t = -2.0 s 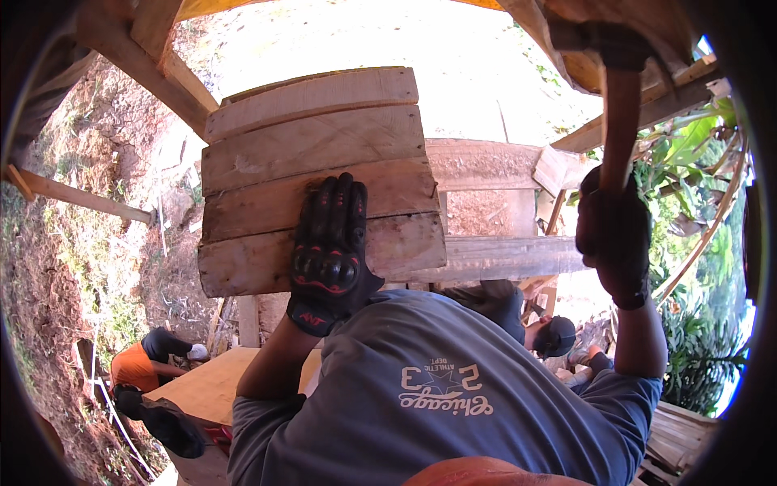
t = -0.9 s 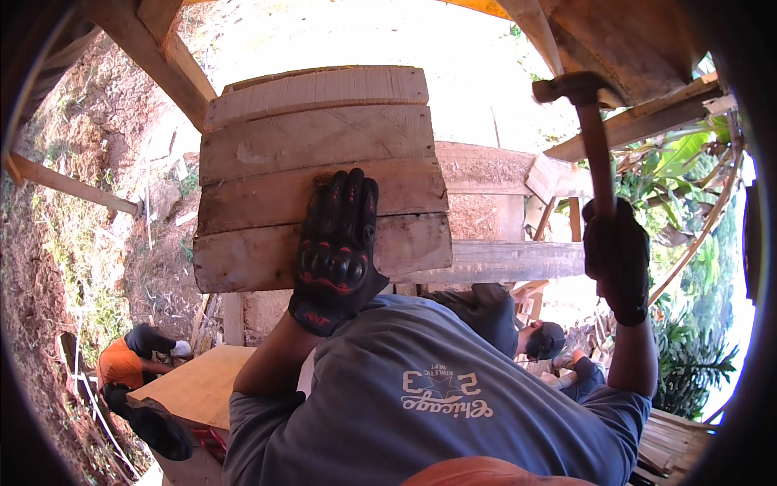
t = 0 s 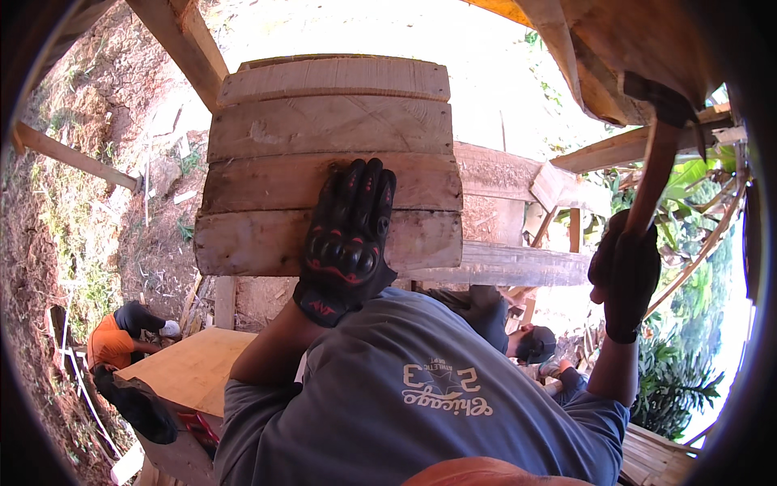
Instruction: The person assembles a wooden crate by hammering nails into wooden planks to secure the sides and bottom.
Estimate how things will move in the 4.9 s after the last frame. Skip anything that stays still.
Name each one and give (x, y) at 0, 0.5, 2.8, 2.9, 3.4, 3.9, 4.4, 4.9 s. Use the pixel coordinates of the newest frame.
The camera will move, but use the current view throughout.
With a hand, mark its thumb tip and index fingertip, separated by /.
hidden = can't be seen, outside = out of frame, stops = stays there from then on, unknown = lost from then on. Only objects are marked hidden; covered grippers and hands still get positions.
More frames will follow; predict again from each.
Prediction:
claw hammer with wooden handle: (659, 156) (689, 235) (403, 81) (407, 83) (406, 85) (404, 87) (396, 96) (351, 123)
left hand: (381, 243)/(387, 175) (381, 240)/(392, 175) (151, 421)/(148, 417) (149, 419)/(146, 416) (153, 402)/(151, 402) (168, 416)/(168, 416) (168, 418)/(169, 419) (149, 444)/(145, 440)
right hand: (618, 234)/(608, 227) (591, 263)/(587, 260) (440, 121)/(445, 107) (448, 120)/(456, 110) (443, 124)/(448, 111) (442, 129)/(444, 113) (437, 140)/(434, 122) (386, 172)/(395, 153)

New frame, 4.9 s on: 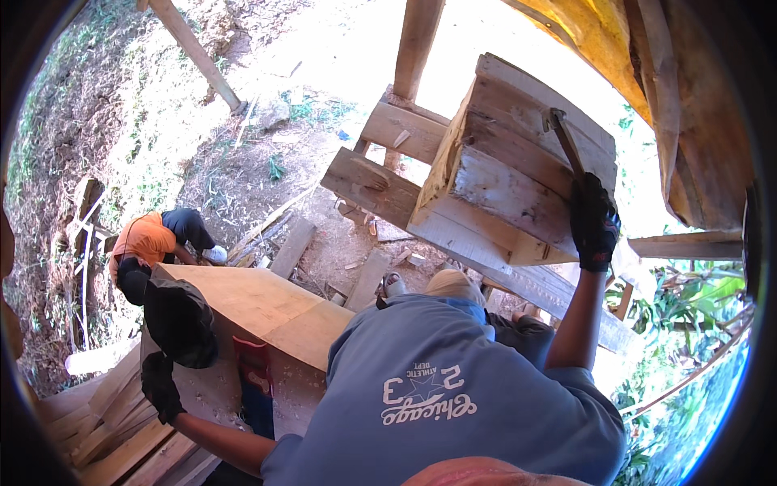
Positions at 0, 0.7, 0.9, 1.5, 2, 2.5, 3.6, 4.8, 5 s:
claw hammer with wooden handle: (567, 146) (564, 146) (559, 148) (563, 155) (584, 171) (581, 174) (565, 171) (561, 164) (561, 163)
small steel nail: hidden hidden hidden (436, 127) (484, 114) (494, 119) hidden hidden hidden
left hand: (162, 361)/(157, 355) (410, 190)/(409, 183) (455, 172)/(455, 165) (434, 107)/(432, 100) (469, 116)/(471, 110) (478, 131)/(484, 120) (468, 145)/(480, 133) (468, 138)/(475, 127) (466, 143)/(473, 130)
right hand: (580, 188)/(586, 179) (580, 196)/(583, 185) (576, 197)/(582, 188) (577, 198)/(581, 191) (590, 205)/(604, 200) (583, 204)/(594, 199) (580, 206)/(587, 193) unknown

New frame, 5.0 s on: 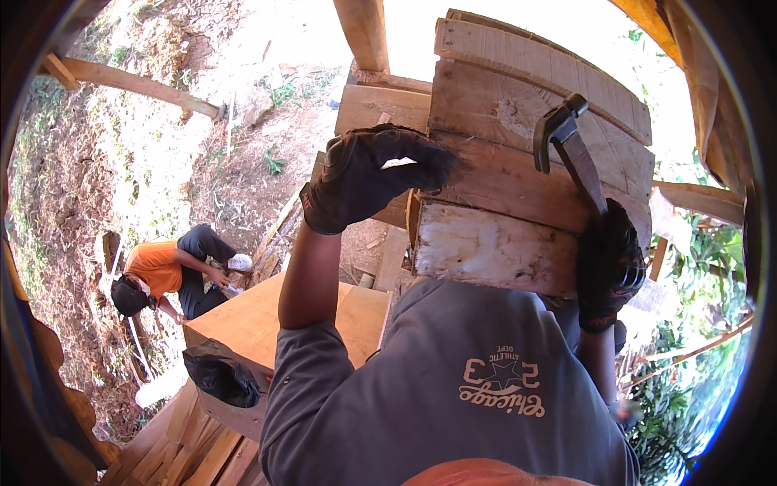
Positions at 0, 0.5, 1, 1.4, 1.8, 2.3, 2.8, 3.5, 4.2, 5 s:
claw hammer with wooden handle: (578, 160) (576, 161) (573, 161) (568, 154) (579, 169) (514, 191) (530, 178) (504, 189) (534, 174) (661, 191)
small steel nail: hidden hidden hidden hidden hidden (446, 148) (448, 144) (444, 137) (440, 130) hidden
left hand: (434, 177)/(441, 158) (433, 179)/(441, 158) (438, 179)/(449, 156) (438, 180)/(443, 167) (435, 170)/(442, 158) (433, 163)/(439, 159) (438, 170)/(441, 147) (429, 162)/(430, 151) (425, 174)/(415, 124) (466, 254)/(403, 195)
right hand: (598, 217)/(612, 199) (598, 219)/(611, 200) (601, 221)/(609, 201) (597, 216)/(606, 199) (582, 238)/(589, 216) (537, 274)/(529, 263) (561, 264)/(553, 249) (556, 257)/(553, 245) (554, 255)/(563, 241) (585, 257)/(594, 254)

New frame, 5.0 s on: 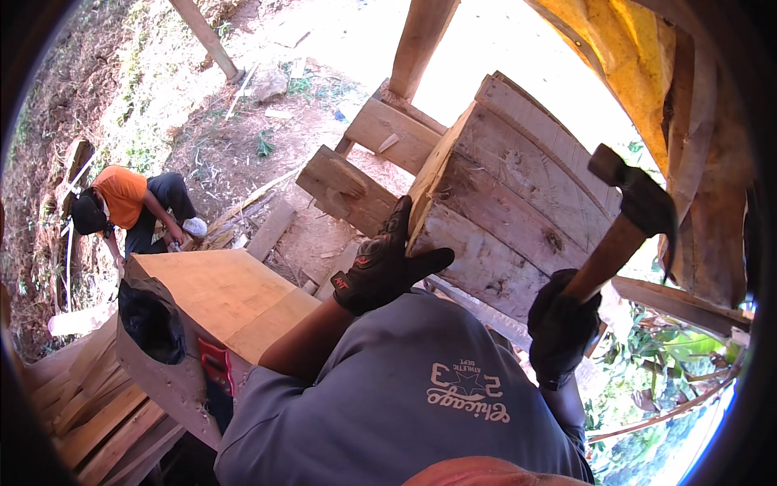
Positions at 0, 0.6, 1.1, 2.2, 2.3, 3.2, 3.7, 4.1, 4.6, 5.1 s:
claw hammer with wooden handle: (617, 243) (541, 215) (665, 243) (601, 198) (660, 266) (491, 218) (540, 189) (504, 192) (495, 186) (491, 187)
left hand: (448, 259)/(404, 199) (448, 259)/(404, 197) (448, 256)/(405, 198) (447, 250)/(403, 192) (451, 253)/(406, 195) (446, 250)/(408, 191) (435, 266)/(409, 198) (434, 224)/(398, 188) (425, 226)/(380, 199) (449, 264)/(454, 240)
right hand: (546, 284)/(554, 284) (537, 278)/(541, 280) (595, 289)/(580, 286) (563, 286)/(557, 278) (576, 294)/(565, 285) (506, 285)/(519, 285) (526, 271)/(542, 265) (517, 256)/(523, 259) (513, 267)/(512, 255) (513, 249)/(515, 247)

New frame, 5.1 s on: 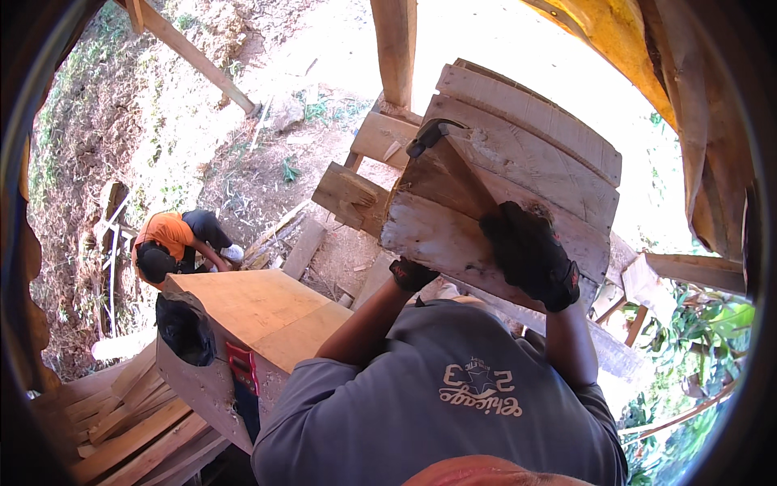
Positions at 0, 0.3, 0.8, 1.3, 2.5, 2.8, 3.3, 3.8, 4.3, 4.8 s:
claw hammer with wooden handle: (459, 169) (464, 168) (468, 164) (474, 160) (497, 144) (487, 144) (504, 134) (511, 136) stops
left hand: (456, 258)/(459, 233) (445, 260)/(445, 233) (446, 258)/(447, 242) (456, 234)/(469, 212) (345, 331)/(339, 308) (226, 379)/(222, 376) (191, 325)/(189, 324) (199, 338)/(198, 337) (195, 350)/(191, 340) (192, 359)/(186, 350)
right hand: (491, 226)/(497, 225) (491, 225)/(497, 225) (498, 228)/(496, 228) (494, 216)/(503, 228) (534, 198)/(526, 188) (534, 211)/(521, 185) (538, 198)/(532, 178) (546, 200)/(541, 182) (547, 199)/(543, 182) (550, 200)/(548, 188)

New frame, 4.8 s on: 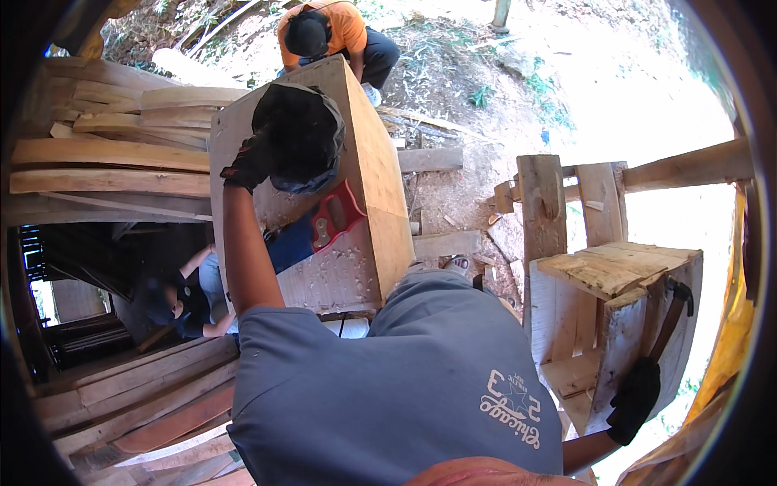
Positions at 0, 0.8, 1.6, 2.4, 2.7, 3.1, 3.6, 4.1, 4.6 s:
claw hammer with wooden handle: (669, 322) (669, 322) (667, 326) (667, 361) (676, 364) (682, 345) (700, 308) (702, 312) (706, 313)
small steel nail: hidden hidden (223, 149) (609, 366) (612, 367) (615, 359) (636, 327) (638, 332) (637, 337)
left hand: (279, 147)/(281, 132) (283, 144)/(283, 131) (220, 155)/(217, 143) (592, 360)/(611, 354) (599, 367)/(615, 357) (598, 359)/(617, 350) (588, 348)/(632, 274) (604, 323)/(634, 271) (598, 312)/(626, 277)
right hand: (639, 375)/(642, 365) (642, 373)/(645, 362) (643, 366)/(636, 369) (599, 375)/(608, 375) (626, 370)/(624, 373) (632, 356)/(627, 360) (654, 321)/(652, 325) (658, 327)/(656, 328) (656, 331)/(655, 330)

